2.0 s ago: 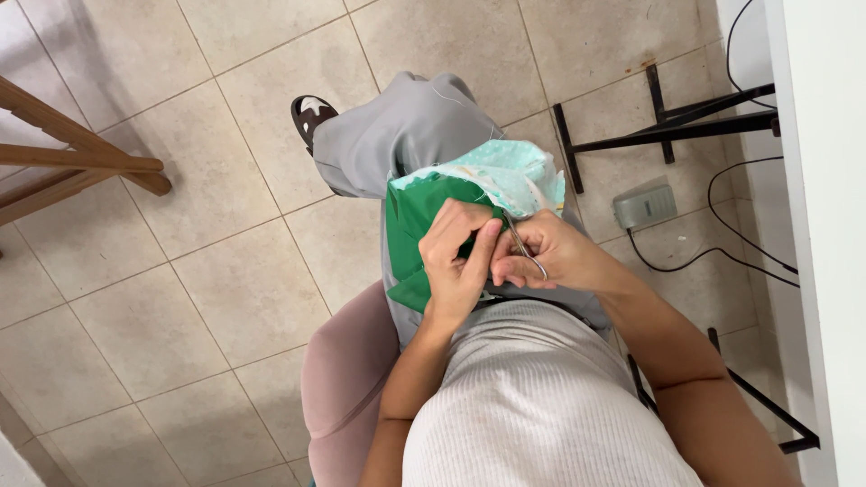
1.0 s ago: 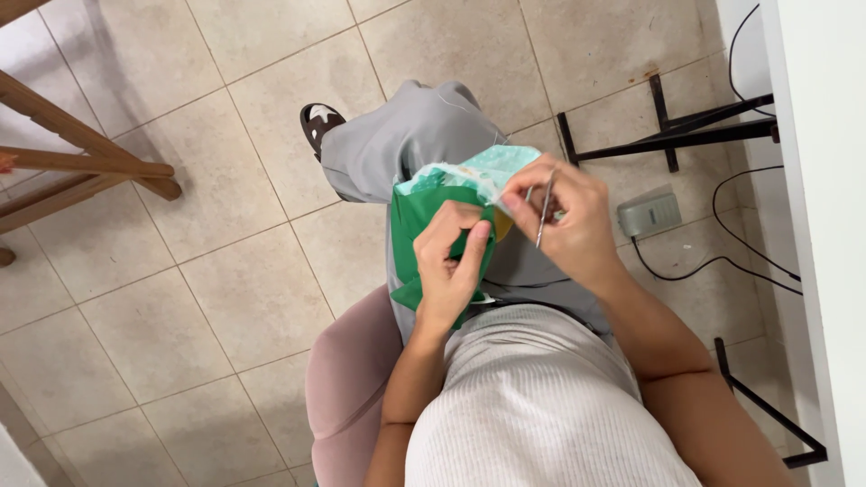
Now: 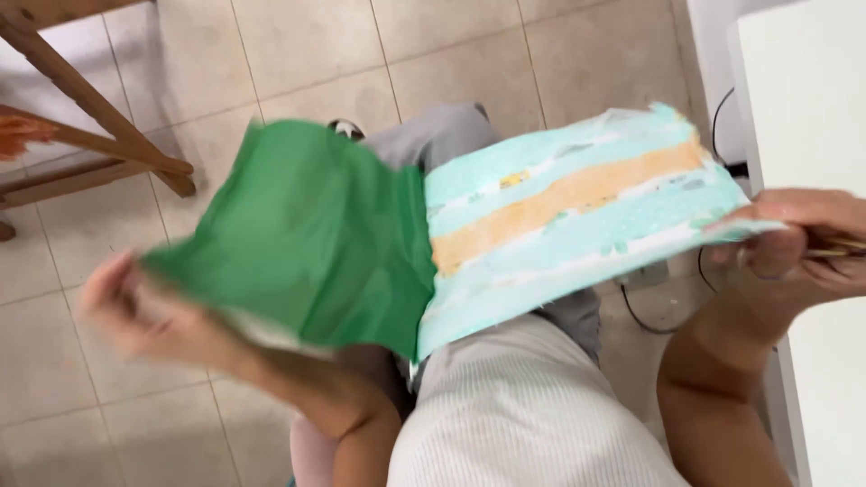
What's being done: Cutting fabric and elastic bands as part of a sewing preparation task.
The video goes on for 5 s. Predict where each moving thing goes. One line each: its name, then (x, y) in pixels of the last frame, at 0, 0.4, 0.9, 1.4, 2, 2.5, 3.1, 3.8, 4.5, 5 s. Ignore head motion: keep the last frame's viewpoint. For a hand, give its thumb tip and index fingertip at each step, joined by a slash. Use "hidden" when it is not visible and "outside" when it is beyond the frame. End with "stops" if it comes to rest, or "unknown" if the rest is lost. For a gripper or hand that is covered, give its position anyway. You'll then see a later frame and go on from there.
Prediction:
teal animal-print fabric with green lining: (433, 243) (460, 248) (454, 260) (455, 261) (462, 240) (456, 232) stops
small metal scissors: (836, 248) (579, 185) (535, 244) (544, 216) hidden hidden (613, 187) (780, 161) (624, 208) hidden
white elastic strip: hidden (496, 201) (466, 212) (483, 210) hidden hidden (534, 209) (531, 206) (378, 226) (370, 187)
left hand: (138, 268)/(134, 259) (480, 217)/(478, 208) (473, 218)/(467, 201) (467, 229)/(465, 221) (379, 211)/(377, 213) (405, 196)/(374, 173) (507, 235)/(517, 246) (503, 228)/(512, 230) (342, 198)/(367, 201) (356, 193)/(378, 199)
right hand: (777, 237)/(768, 196) (518, 197)/(525, 178) (493, 209)/(492, 205) (500, 198)/(504, 198) unknown

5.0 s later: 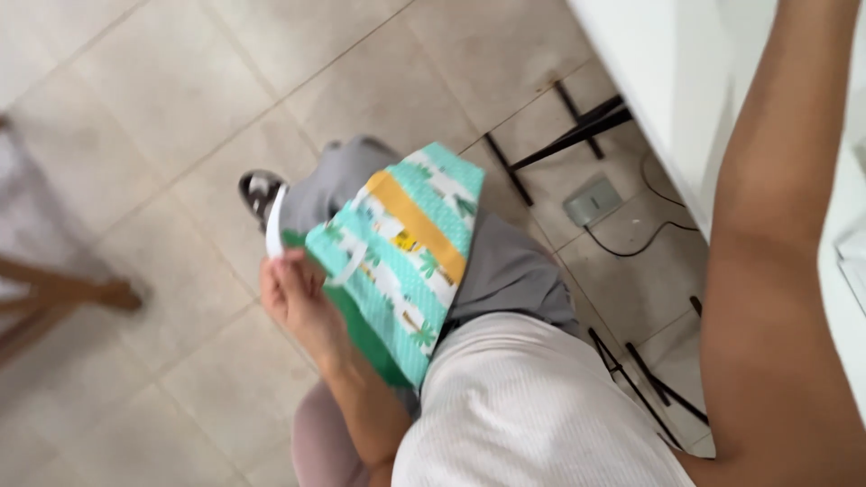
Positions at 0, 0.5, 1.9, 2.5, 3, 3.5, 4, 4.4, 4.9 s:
small metal scissors: hidden hidden (470, 207) (535, 126) (555, 125) (559, 111) (539, 117) (476, 154) (376, 239)
white elastic strip: (287, 250) (312, 228) (440, 196) (424, 191) (434, 183) (427, 177) (403, 184) (385, 196) (381, 208)
left hand: (275, 262)/(300, 257) (301, 251)/(322, 251) (423, 229)/(433, 226) (341, 282)/(346, 285) (332, 262)/(340, 253) (328, 256)/(331, 261) (302, 254)/(312, 254) (307, 252)/(315, 257) (309, 266)/(305, 254)

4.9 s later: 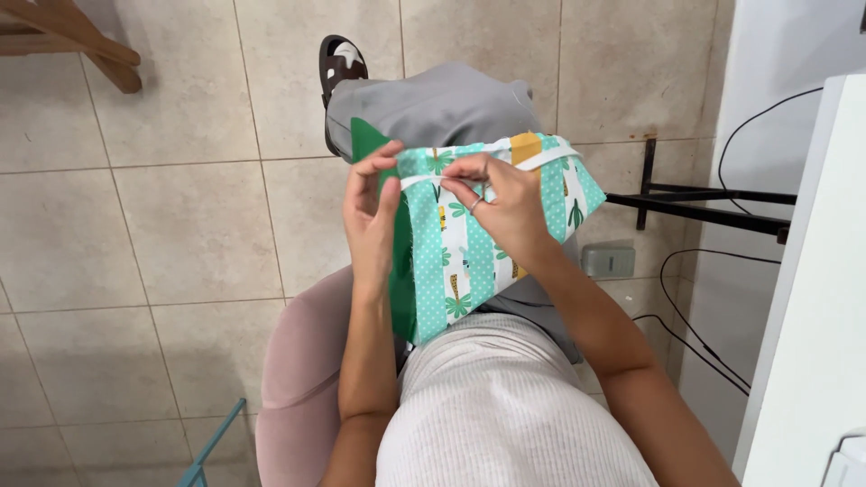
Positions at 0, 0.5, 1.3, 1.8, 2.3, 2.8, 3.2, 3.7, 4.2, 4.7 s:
small metal scissors: (480, 193) (520, 196) (677, 188) (630, 185) (535, 195) (512, 186) (468, 164) (469, 159) (470, 181) (479, 171)
white elastic strip: (507, 168) (470, 201) (487, 177) (520, 186) (507, 199) (516, 183) (511, 171) stops
left hand: (400, 178)/(397, 161) (428, 191)/(424, 200) (369, 169)/(370, 172) (454, 213)/(458, 206) (424, 178)/(410, 151) (429, 162)/(427, 147) (406, 179)/(419, 169) (416, 173)/(417, 169) (417, 175)/(416, 176) (433, 190)/(434, 178)
right hand: (443, 179)/(448, 172) (475, 204)/(479, 194) (629, 174)/(642, 167) (584, 156)/(589, 140) (502, 198)/(502, 191) (474, 184)/(473, 171) (442, 169)/(445, 157) (441, 162)/(442, 150) (445, 182)/(446, 176) (455, 180)/(460, 177)

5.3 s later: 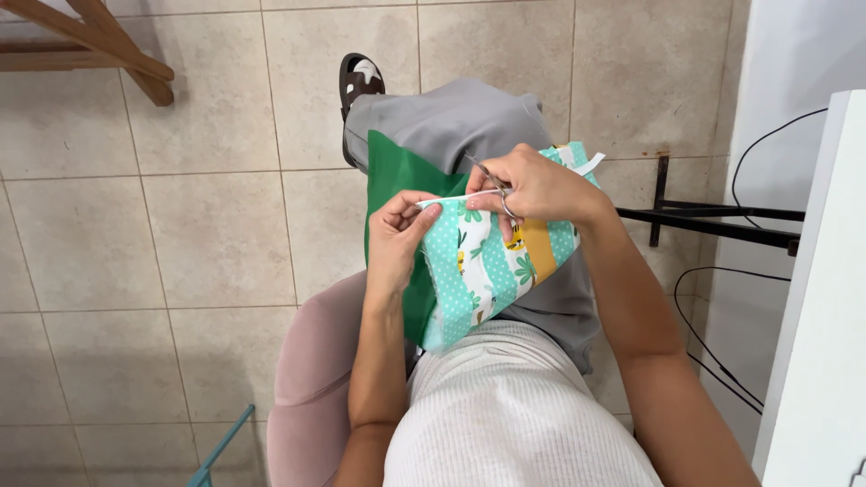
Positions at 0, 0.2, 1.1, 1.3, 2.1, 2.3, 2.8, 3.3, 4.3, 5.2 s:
teal animal-print fabric with green lining: (471, 246) (471, 247) (468, 239) (467, 244) (575, 171) (573, 203) (525, 231) (520, 215) (518, 216) (511, 209)
small metal scissors: (494, 184) (496, 181) (573, 153) (505, 177) outside (829, 140) (740, 170) (721, 182) (718, 196) (702, 200)
white elastic strip: (507, 191) (508, 187) (501, 165) (496, 173) (737, 189) (712, 222) (668, 281) (676, 226) (680, 218) (660, 208)
left hand: (439, 208)/(436, 200) (440, 208)/(439, 204) (438, 186)/(443, 174) (459, 189)/(459, 173) (472, 252)/(477, 220) (431, 268)/(431, 255) (410, 161)/(410, 151) (442, 168)/(429, 151) (398, 185)/(398, 179) (390, 179)/(390, 177)
right hand: (476, 204)/(484, 206) (475, 200)/(483, 204) (513, 176)/(518, 108) (471, 188)/(476, 172) outside outside (709, 153)/(729, 155) (697, 156)/(710, 166) (698, 158)/(715, 169) (707, 160)/(682, 145)

